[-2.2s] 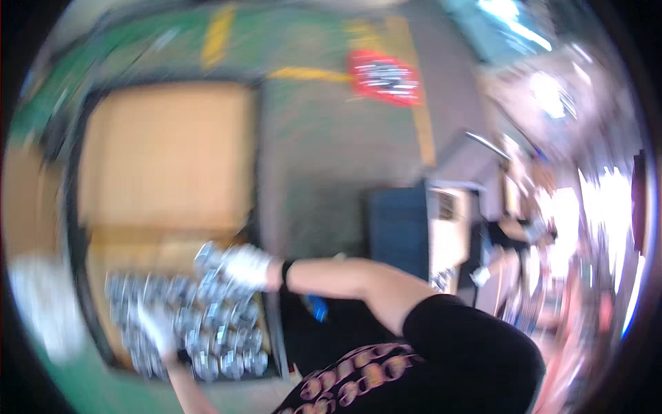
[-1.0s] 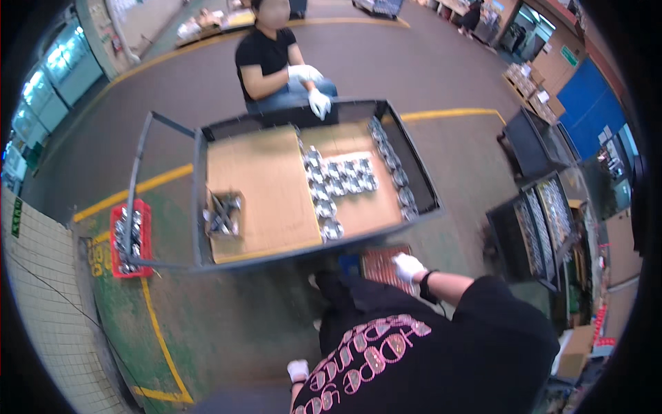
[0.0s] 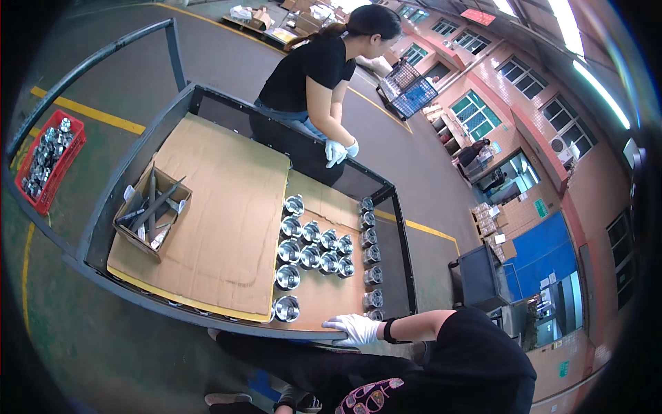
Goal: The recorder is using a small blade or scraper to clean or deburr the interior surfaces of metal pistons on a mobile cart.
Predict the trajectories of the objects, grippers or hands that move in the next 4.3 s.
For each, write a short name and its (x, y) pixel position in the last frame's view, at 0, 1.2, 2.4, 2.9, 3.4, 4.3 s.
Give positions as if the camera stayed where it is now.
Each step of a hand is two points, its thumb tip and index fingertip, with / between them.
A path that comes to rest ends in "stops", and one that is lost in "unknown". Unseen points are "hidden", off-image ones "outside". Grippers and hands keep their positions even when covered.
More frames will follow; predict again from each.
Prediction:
left hand: (299, 403)/(294, 402) (254, 394)/(229, 391) (253, 299)/(267, 298) (210, 293)/(222, 285) (208, 300)/(218, 297) (230, 288)/(221, 284)
right hand: (335, 343)/(324, 324) (319, 343)/(310, 326) (278, 314)/(262, 311) (264, 324)/(247, 320) (270, 335)/(255, 330) (284, 317)/(266, 312)

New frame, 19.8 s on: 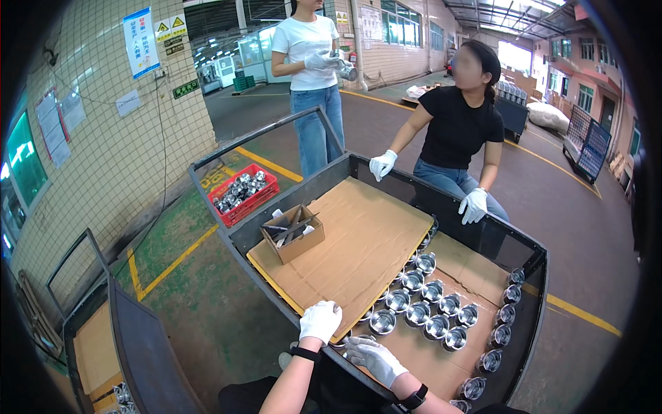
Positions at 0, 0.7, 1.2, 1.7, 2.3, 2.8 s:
left hand: (338, 308)/(333, 309) (339, 308)/(333, 309) (338, 308)/(333, 309) (338, 308)/(332, 308) (323, 308)/(323, 302) unknown
right hand: (359, 345)/(350, 341) (359, 345)/(350, 340) (359, 345)/(350, 340) (358, 345)/(349, 340) (344, 348)/(335, 340) (344, 343)/(337, 335)

